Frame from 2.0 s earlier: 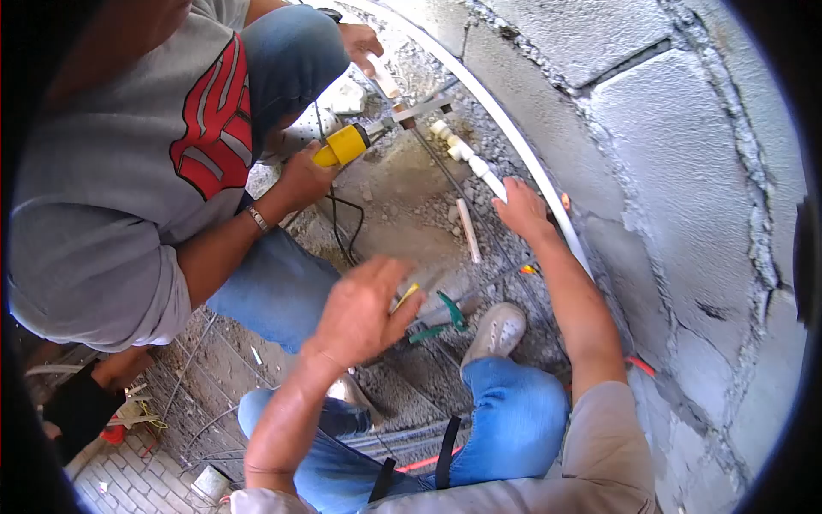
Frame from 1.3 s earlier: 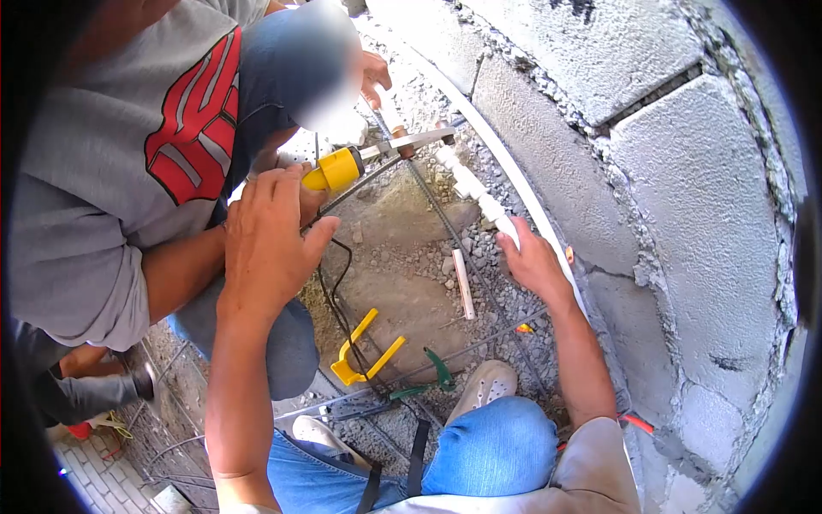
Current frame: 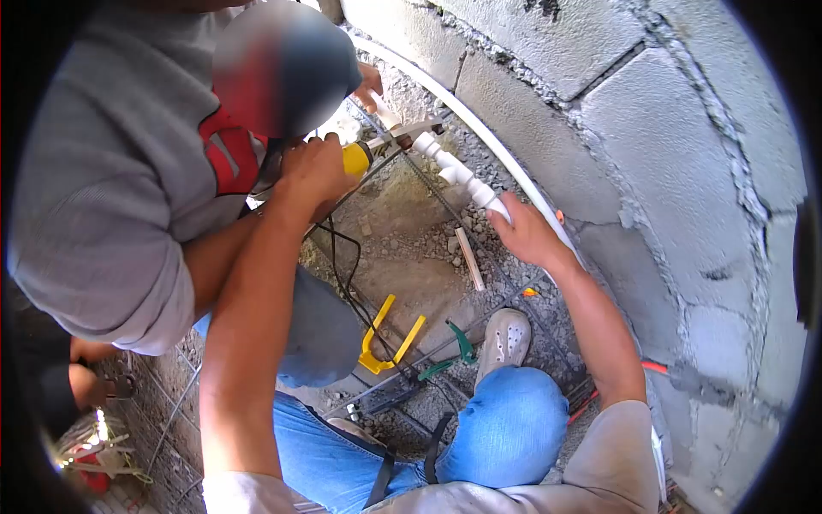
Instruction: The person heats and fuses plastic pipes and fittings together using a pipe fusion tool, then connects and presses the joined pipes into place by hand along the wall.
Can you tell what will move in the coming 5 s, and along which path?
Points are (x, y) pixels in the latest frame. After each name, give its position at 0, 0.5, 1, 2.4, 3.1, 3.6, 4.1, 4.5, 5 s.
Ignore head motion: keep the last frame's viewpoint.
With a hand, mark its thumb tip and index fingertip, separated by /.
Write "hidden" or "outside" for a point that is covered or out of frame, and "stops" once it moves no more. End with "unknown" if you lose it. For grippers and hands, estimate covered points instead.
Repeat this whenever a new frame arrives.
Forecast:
yellow pipe fusion tool: (358, 157) (361, 157) (383, 150) (379, 157) (385, 153) (388, 154) stops
left hand: (351, 178)/(330, 150) (363, 181)/(339, 162) (395, 171)/(365, 158) (385, 182)/(358, 166) (390, 177)/(364, 161) (393, 178)/(367, 160) (395, 177)/(370, 160) stops
right hand: (491, 213)/(501, 207) (488, 208)/(497, 204) (497, 197)/(505, 197) stops

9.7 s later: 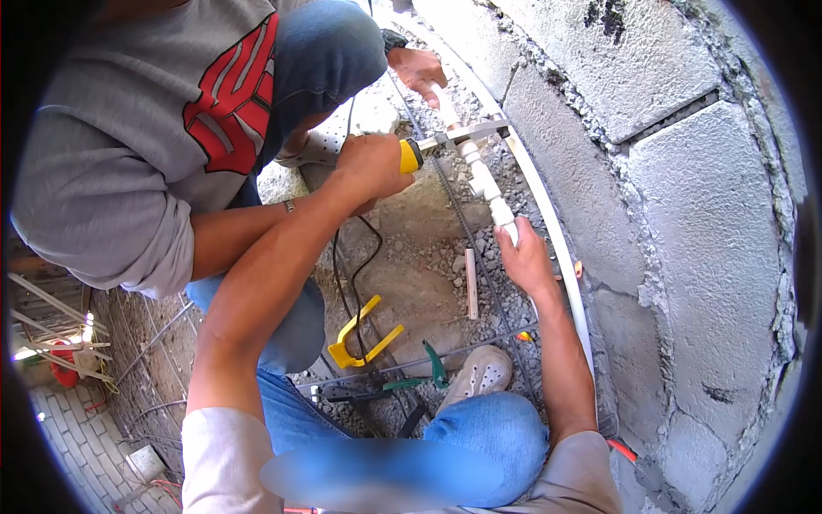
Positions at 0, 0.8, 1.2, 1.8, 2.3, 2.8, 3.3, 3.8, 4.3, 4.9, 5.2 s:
yellow pipe fusion tool: (411, 154) (411, 156) (413, 156) (414, 157) (415, 156) (414, 158) (414, 157) (417, 155) (417, 155) (407, 155) (396, 164)
white pipe with tee fitting: (502, 212) (499, 213) (501, 212) (502, 212) (501, 210) (500, 211) (501, 212) (503, 210) (503, 210) (498, 216) (487, 221)
right hand: (499, 228)/(509, 230) (496, 229)/(506, 231) (498, 228)/(508, 231) (498, 228)/(509, 229) (498, 227)/(510, 231) (498, 227)/(508, 231) (497, 228)/(507, 228) (500, 226)/(511, 228) (500, 227)/(511, 227) (495, 231)/(506, 232) (486, 238)/(497, 241)

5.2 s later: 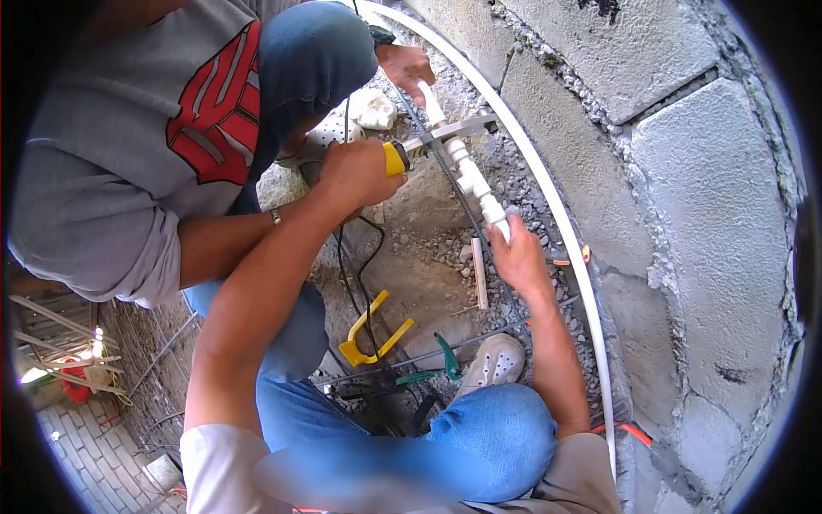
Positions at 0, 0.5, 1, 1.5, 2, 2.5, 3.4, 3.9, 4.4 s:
yellow pipe fusion tool: (397, 157) (395, 156) (381, 150) (387, 145) (384, 134) (390, 138) (396, 143) (402, 145) (407, 143)
white pipe with tee fitting: (492, 209) (492, 212) (488, 213) (524, 194) (507, 202) stops
left hand: (400, 181)/(373, 161) (400, 179)/(370, 158) (385, 175)/(360, 154) (387, 169)/(363, 147) (386, 159)/(360, 139) (393, 164)/(366, 143) (399, 168)/(372, 146) (404, 175)/(380, 152) (400, 170)/(385, 150)
right hand: (492, 227)/(504, 229) (490, 233)/(502, 232) (488, 231)/(501, 232) (525, 216)/(536, 220) (507, 220)/(518, 222) stops

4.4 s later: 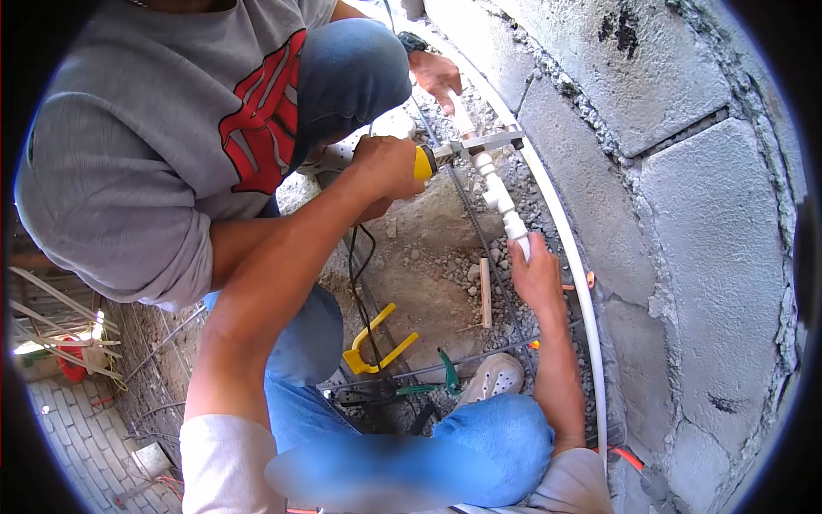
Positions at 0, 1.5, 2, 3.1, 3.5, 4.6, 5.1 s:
left hand: (416, 188)/(403, 167) (438, 181)/(413, 156) unknown
right hand: (512, 243)/(524, 241) (525, 232)/(535, 234) (524, 233)/(534, 236) (519, 236)/(531, 237) (521, 236)/(533, 238) stops

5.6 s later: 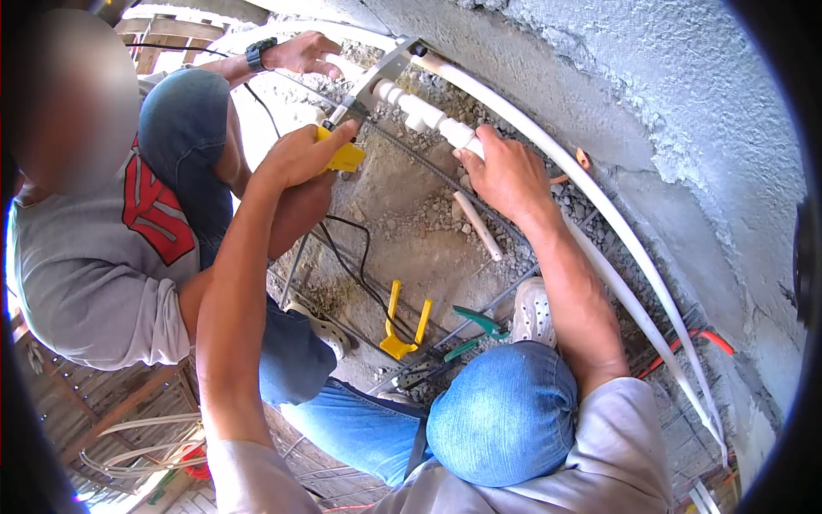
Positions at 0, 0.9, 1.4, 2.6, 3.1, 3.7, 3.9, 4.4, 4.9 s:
left hand: (354, 125)/(319, 156) (355, 157)/(323, 148) (353, 159)/(327, 149) (356, 169)/(326, 152) (355, 169)/(328, 150) (354, 168)/(329, 149) (356, 165)/(328, 151) stops

